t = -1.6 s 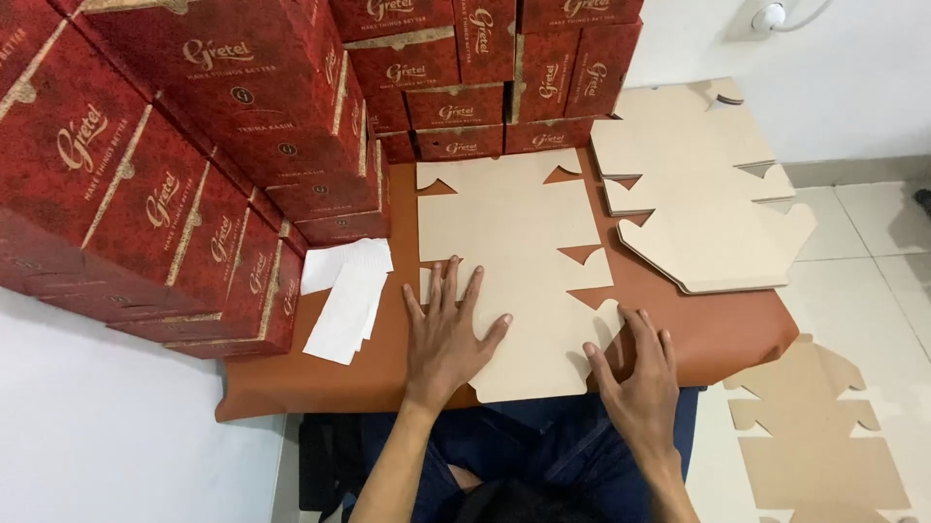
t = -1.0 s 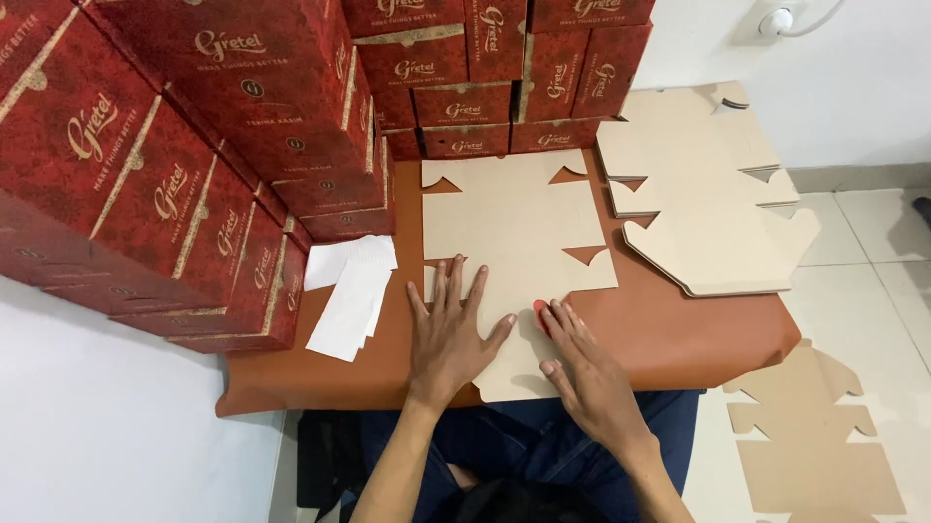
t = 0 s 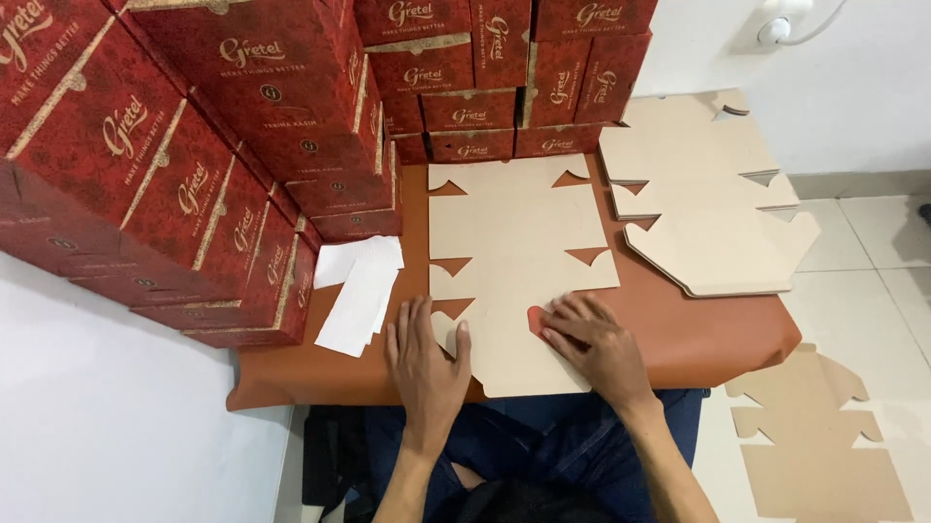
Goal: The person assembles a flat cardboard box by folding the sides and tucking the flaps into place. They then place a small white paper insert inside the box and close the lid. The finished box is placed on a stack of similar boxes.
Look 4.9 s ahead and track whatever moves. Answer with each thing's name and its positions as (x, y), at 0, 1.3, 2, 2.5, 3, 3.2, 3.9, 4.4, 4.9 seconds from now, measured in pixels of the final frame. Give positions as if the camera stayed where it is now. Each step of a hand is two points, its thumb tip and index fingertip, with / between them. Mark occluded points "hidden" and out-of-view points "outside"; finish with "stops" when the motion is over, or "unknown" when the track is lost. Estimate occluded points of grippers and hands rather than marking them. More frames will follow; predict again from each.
left hand: (463, 326)/(430, 299) (542, 381)/(522, 321) (512, 358)/(504, 311) (477, 358)/(451, 309) (524, 395)/(511, 351) (519, 377)/(509, 353) (517, 362)/(507, 355) (505, 355)/(506, 355) (504, 355)/(504, 354)
right hand: (545, 337)/(545, 314) (554, 332)/(548, 303) (545, 344)/(551, 298) (601, 336)/(600, 303) (549, 396)/(551, 347) (551, 379)/(553, 350) (545, 361)/(555, 343) (577, 290)/(606, 255) (541, 305)/(543, 258)

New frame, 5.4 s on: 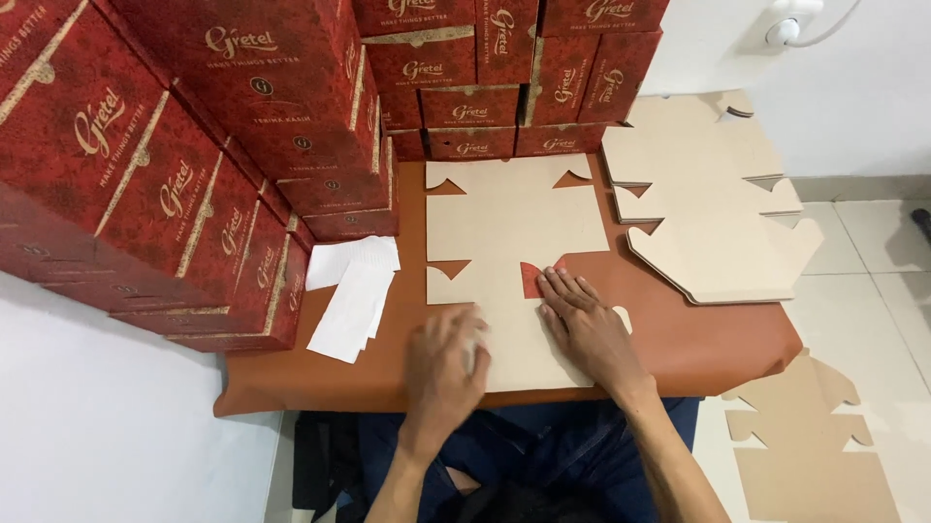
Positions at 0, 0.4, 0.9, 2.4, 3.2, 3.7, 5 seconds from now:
red and tan cardboard box blank: (516, 272) (522, 271) (525, 268) (522, 267) (523, 266) (524, 269) (537, 321)
left hand: (483, 343)/(485, 325) (456, 305)/(438, 273) (527, 327)/(510, 281) (517, 325)/(511, 283) (468, 295)/(477, 254) (468, 306)/(466, 288) (455, 377)/(477, 366)
right hand: (544, 309)/(539, 275) (540, 309)/(537, 278) (541, 307)/(538, 277) (541, 310)/(526, 290) (585, 301)/(590, 269) (583, 306)/(594, 274) (628, 378)/(616, 375)

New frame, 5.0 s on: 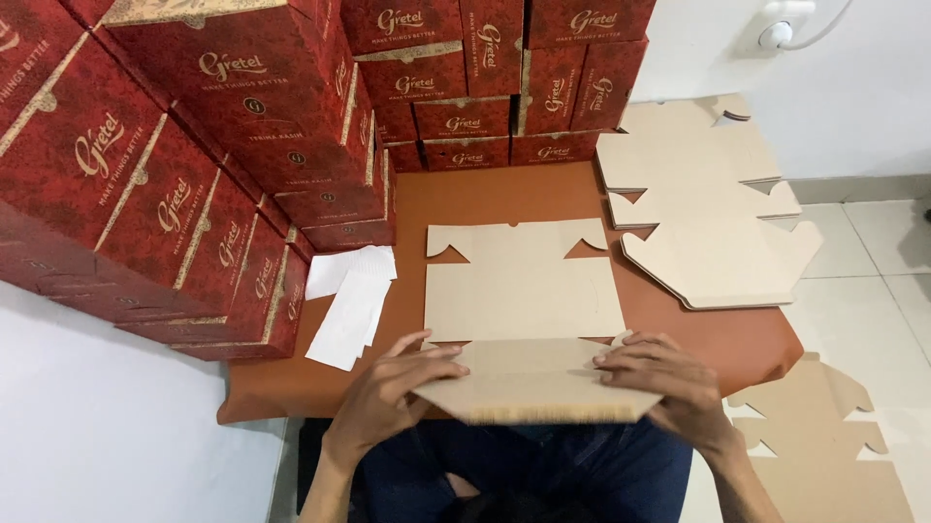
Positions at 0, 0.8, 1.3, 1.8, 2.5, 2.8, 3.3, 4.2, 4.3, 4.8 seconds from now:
red and tan cardboard box blank: (524, 327) (513, 259) (512, 263) (510, 262) (510, 261) (512, 260) (511, 259) (514, 265) (513, 267) (513, 284)
left hand: (444, 383)/(464, 373) (458, 246)/(441, 225) (458, 253)/(440, 226) (507, 292)/(498, 249) (509, 294)/(496, 248) (484, 280)/(457, 235) (477, 275)/(450, 217) (437, 260)/(456, 253) (435, 275)/(459, 266) (460, 335)/(492, 294)
right hand: (614, 383)/(603, 380) (558, 227)/(579, 194) (516, 265)/(542, 221) (513, 279)/(532, 227) (515, 273)/(530, 227) (531, 270)/(541, 227) (550, 272)/(555, 199) (584, 249)/(569, 248) (579, 261)/(561, 257) (556, 310)/(531, 300)

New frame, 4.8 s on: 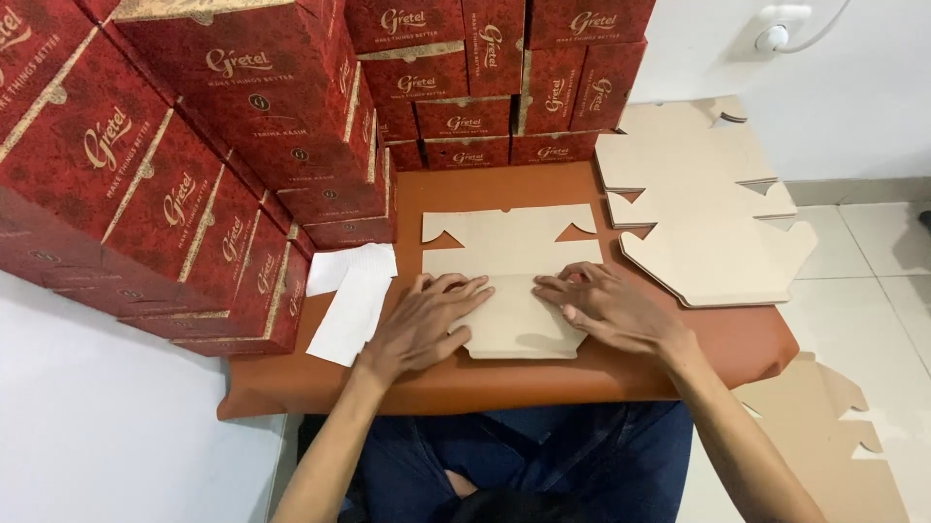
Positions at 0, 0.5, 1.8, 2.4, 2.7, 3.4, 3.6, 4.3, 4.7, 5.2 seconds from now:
red and tan cardboard box blank: (515, 282) (513, 283) (490, 297) (509, 287) (509, 271) stops
left hand: (463, 332)/(494, 292) (517, 330)/(511, 278) (498, 330)/(467, 293) (445, 275)/(482, 239) (465, 216)/(477, 201) (525, 323)/(500, 271) (525, 323)/(499, 270) (427, 335)/(410, 322) (445, 365)/(430, 328) (521, 388)/(496, 335)
right hand: (558, 307)/(532, 299) (539, 291)/(543, 283) (570, 311)/(548, 271) (569, 347)/(558, 318) (569, 350)/(559, 320) (591, 348)/(613, 312) (552, 360)/(570, 312) (524, 379)/(518, 336) stops

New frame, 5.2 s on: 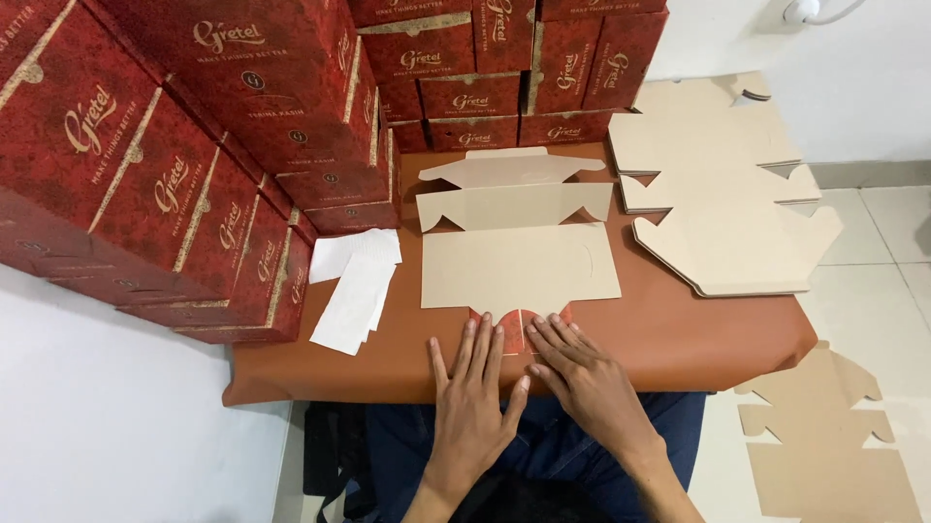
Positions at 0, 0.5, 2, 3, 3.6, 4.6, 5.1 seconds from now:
left hand: (529, 378)/(504, 324) (512, 359)/(494, 309) (515, 375)/(506, 321) (515, 297)/(507, 251) (522, 307)/(515, 296) (522, 345)/(519, 309) (521, 345)/(520, 308)
right hand: (530, 370)/(526, 326) (537, 357)/(535, 312) (546, 372)/(543, 306) (518, 305)/(529, 251) (542, 304)/(541, 286) (560, 287)/(585, 222) (559, 290)/(589, 231)

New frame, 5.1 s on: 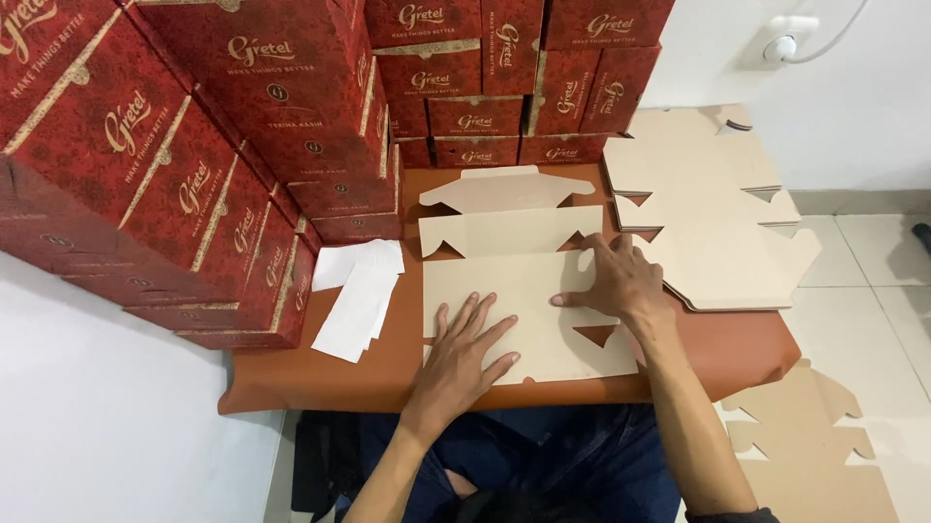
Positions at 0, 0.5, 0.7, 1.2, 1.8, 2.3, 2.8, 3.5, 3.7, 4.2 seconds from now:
left hand: (520, 354)/(519, 320) (520, 354)/(518, 319) (520, 353)/(519, 318) (521, 355)/(519, 320) (513, 351)/(512, 318) (450, 269)/(444, 260) (454, 258)/(469, 245) (504, 321)/(506, 287) (503, 321)/(508, 289) (524, 339)/(508, 291)
right hand: (556, 303)/(584, 248) (556, 279)/(579, 220) (539, 298)/(572, 232) (507, 343)/(527, 270) (509, 339)/(520, 284) (530, 310)/(525, 285) stops

